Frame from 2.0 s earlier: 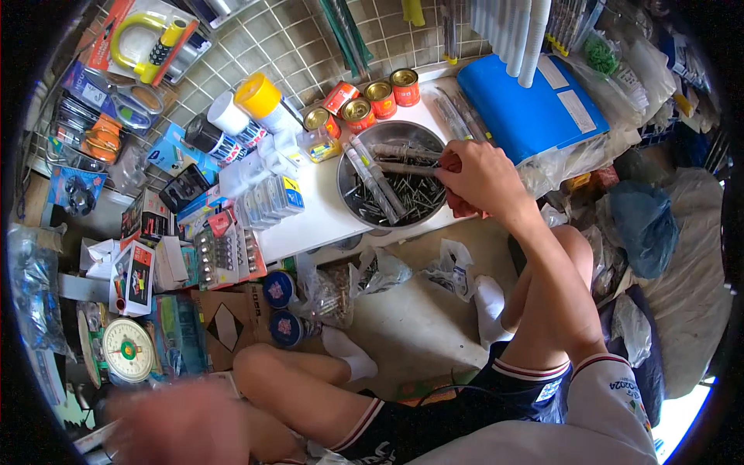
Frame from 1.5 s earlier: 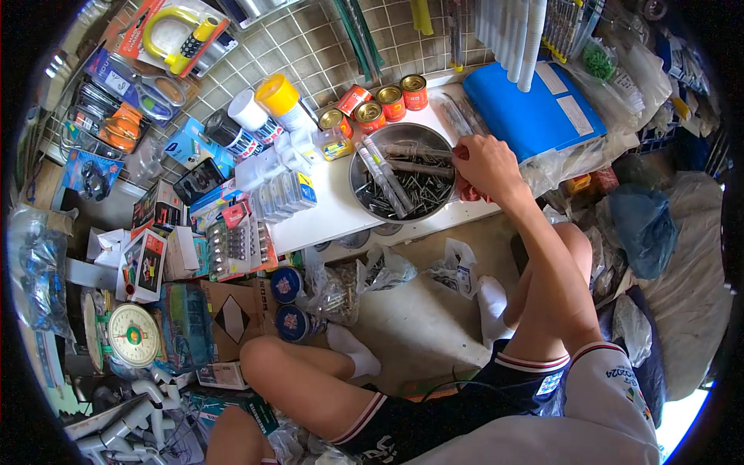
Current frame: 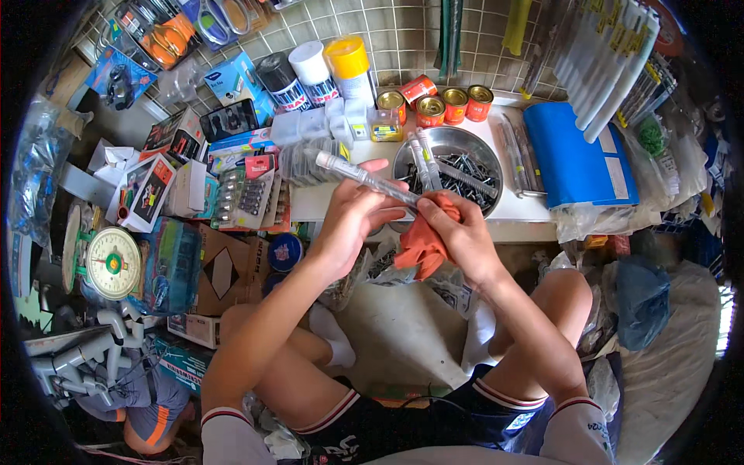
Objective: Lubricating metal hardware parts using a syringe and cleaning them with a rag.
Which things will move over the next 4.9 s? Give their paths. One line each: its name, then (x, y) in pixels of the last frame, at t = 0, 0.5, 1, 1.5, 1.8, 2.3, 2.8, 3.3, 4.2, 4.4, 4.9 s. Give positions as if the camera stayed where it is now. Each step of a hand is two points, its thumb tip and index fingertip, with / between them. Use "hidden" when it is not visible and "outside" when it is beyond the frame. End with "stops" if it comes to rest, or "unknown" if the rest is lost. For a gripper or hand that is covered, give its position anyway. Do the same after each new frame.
orange rag: (424, 242) (467, 196) (441, 209) (398, 217) (368, 223) (363, 217) (347, 209) (377, 197) (425, 219) (427, 226) (408, 218)
clear plastic tube with drill bit: (370, 181) (415, 203) (360, 189) (331, 173) (307, 166) (246, 161) hidden hidden (337, 209) (366, 209) (310, 183)
left hand: (378, 186)/(390, 171) (399, 208)/(408, 205) (392, 192)/(381, 196) (376, 188)/(350, 180) (348, 170)/(329, 167) (281, 148)/(265, 159) (236, 168)/(251, 152) (253, 164)/(271, 157) (345, 165)/(355, 174) (390, 203)/(385, 200) (352, 194)/(330, 191)
right hand: (423, 203)/(417, 205) (475, 155)/(460, 155) (476, 195)/(436, 164) (436, 204)/(400, 199) (402, 226)/(389, 219) (420, 226)/(402, 222) (433, 205)/(416, 200) (487, 173)/(453, 164) (447, 208)/(426, 197) (461, 204)/(437, 192) (458, 196)/(439, 187)

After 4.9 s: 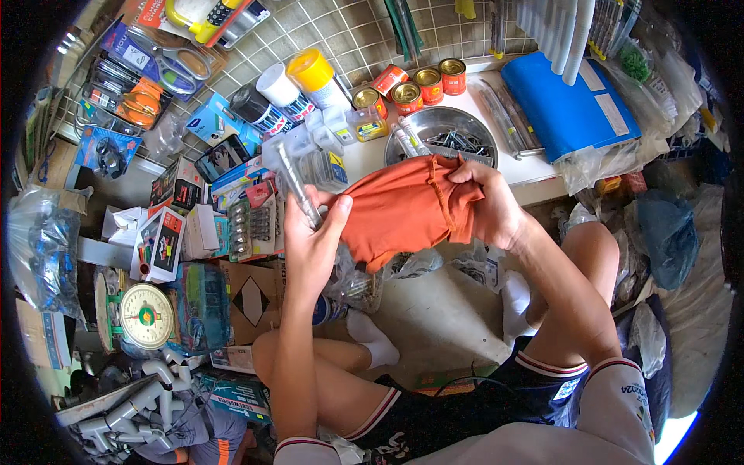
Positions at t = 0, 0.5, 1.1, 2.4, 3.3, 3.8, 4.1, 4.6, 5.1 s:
orange rag: (407, 209) (392, 216) (396, 246) (420, 192) (458, 194) (471, 189) (460, 200) (466, 193) (469, 183)
clear plastic tube with drill bit: (305, 200) (296, 199) (284, 208) (419, 240) (441, 225) (449, 234) (439, 227) (441, 231) (446, 221)
left hand: (346, 200)/(325, 202) (333, 195)/(317, 203) (324, 207)/(312, 221) (417, 222)/(422, 208) (436, 231)/(437, 246) (432, 233)/(436, 255) (438, 232)/(442, 248) (439, 240)/(425, 237) (436, 233)/(443, 243)
right hand: (452, 175)/(431, 171) (420, 198)/(407, 182) (442, 225)/(417, 199) (433, 188)/(411, 168) (455, 143)/(444, 169) (458, 145)/(465, 172) (459, 155)/(459, 175) (464, 150)/(465, 168) (463, 140)/(465, 158)

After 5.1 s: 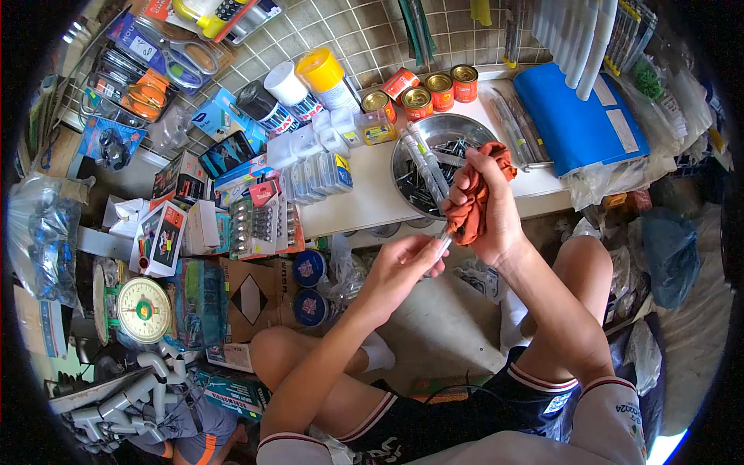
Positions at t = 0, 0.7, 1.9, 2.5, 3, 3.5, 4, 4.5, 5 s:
orange rag: (475, 195) (480, 192) (494, 171) (447, 264) (430, 256) (452, 286) (412, 278) (427, 297) (435, 274)
clear plastic tube with drill bit: (450, 232) (457, 234) (452, 214) hidden hidden (396, 265) (392, 265) (395, 249) (398, 232)
left hand: (440, 244)/(445, 254) (446, 245)/(463, 257) (424, 241)/(427, 256) (430, 270)/(419, 271) (412, 258)/(398, 267) (387, 270)/(390, 256) (385, 262)/(375, 261) (390, 270)/(381, 265) (383, 239)/(382, 219)
right hand: (472, 151)/(473, 169) (476, 138)/(471, 163) (492, 133)/(476, 161) (419, 236)/(438, 239) (423, 268)/(435, 234) (435, 271)/(406, 278) (407, 285)/(423, 268) (407, 288)/(418, 278) (417, 253)/(414, 264)

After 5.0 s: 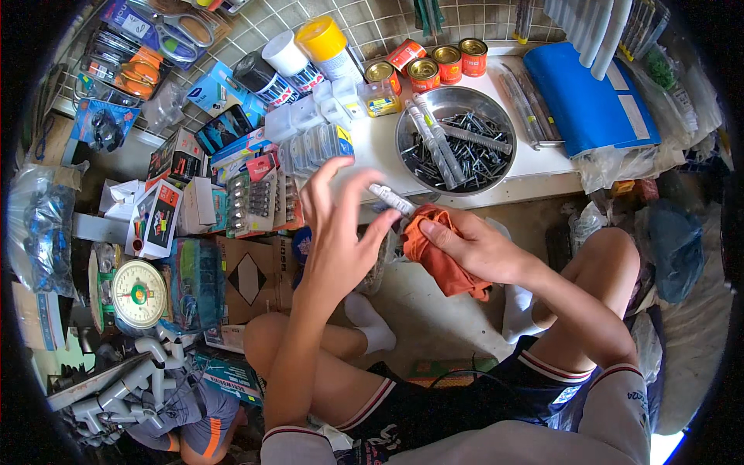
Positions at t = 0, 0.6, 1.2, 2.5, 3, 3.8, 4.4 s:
orange rag: (443, 252) (433, 259) (433, 256) (442, 232) (407, 196) (415, 196) (412, 221)
clear plastic tube with drill bit: (403, 207) (387, 210) (392, 211) (381, 173) (336, 140) (355, 173) (370, 198)
left hand: (388, 213)/(387, 192) (363, 185)/(360, 173) (375, 188)/(368, 160) (386, 170)/(389, 156) (353, 144)/(358, 136) (338, 188)/(338, 178) (368, 210)/(350, 203)
right hand: (424, 229)/(420, 242) (413, 221)/(404, 238) (423, 216)/(407, 244) (437, 189)/(416, 209) (385, 174)/(395, 173) (383, 173)/(411, 188) (382, 205)/(400, 202)

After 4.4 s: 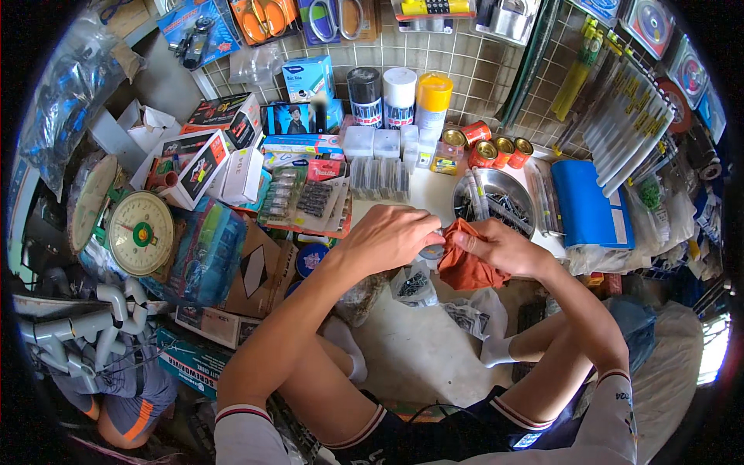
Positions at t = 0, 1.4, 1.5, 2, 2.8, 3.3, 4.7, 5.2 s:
orange rag: (467, 260) (462, 272) (470, 276) (502, 252) (476, 223) (495, 212) (464, 256) (475, 251)
clear plastic tube with drill bit: (441, 232) (432, 252) (435, 249) (440, 220) (468, 207) (447, 225) (438, 246) (447, 251)
left hand: (438, 242)/(424, 232) (427, 251)/(415, 250) (428, 255)/(430, 243) (416, 220)/(409, 208) (457, 227)/(448, 230) (426, 199)/(420, 201) (436, 236)/(425, 242) (438, 243)/(429, 257)
right hand: (455, 240)/(455, 244) (452, 261)/(461, 242) (452, 240)/(459, 262) (482, 226)/(469, 232) (459, 200)/(452, 205) (500, 169)/(474, 193) (460, 255)/(467, 254) (478, 237)/(474, 242)

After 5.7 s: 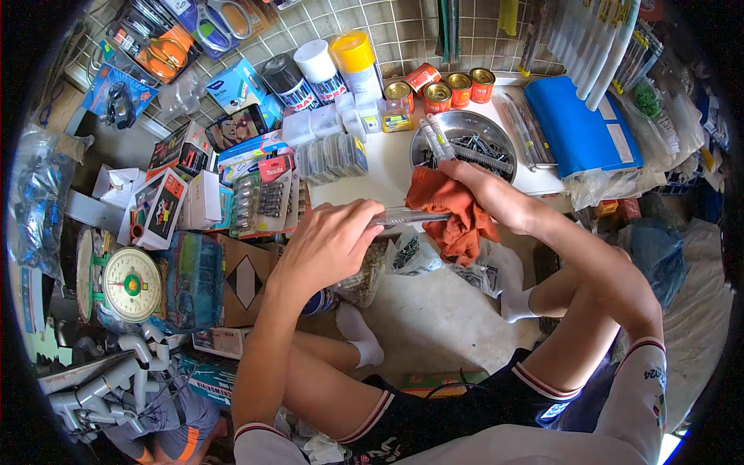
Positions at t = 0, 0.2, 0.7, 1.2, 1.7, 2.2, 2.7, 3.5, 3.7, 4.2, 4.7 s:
orange rag: (451, 212) (451, 244) (450, 245) (476, 265) (467, 246) (428, 257) (487, 240) (463, 246) (474, 237) (491, 212) (501, 121)
clear plastic tube with drill bit: (393, 216) (392, 216) hidden hidden hidden hidden (410, 218) (409, 217) (409, 222) (425, 220) (439, 187)
left hand: (381, 229)/(380, 213) (386, 233)/(394, 215) (398, 241)/(400, 232) (419, 255)/(410, 249) (407, 238)/(403, 231) (419, 253)/(406, 279) (406, 241)/(400, 232) (404, 240)/(410, 222) (389, 233)/(390, 216) (409, 223)/(409, 239) (400, 206)/(415, 235)
right hand: (439, 171)/(424, 199) (424, 218)/(418, 235) (415, 243)/(426, 253) (434, 275)/(448, 269) (420, 229)/(421, 244) (441, 256)/(441, 245) (429, 228)/(444, 260) (422, 234)/(464, 248) (435, 217)/(455, 235) (469, 189)/(431, 181) (498, 70)/(479, 55)

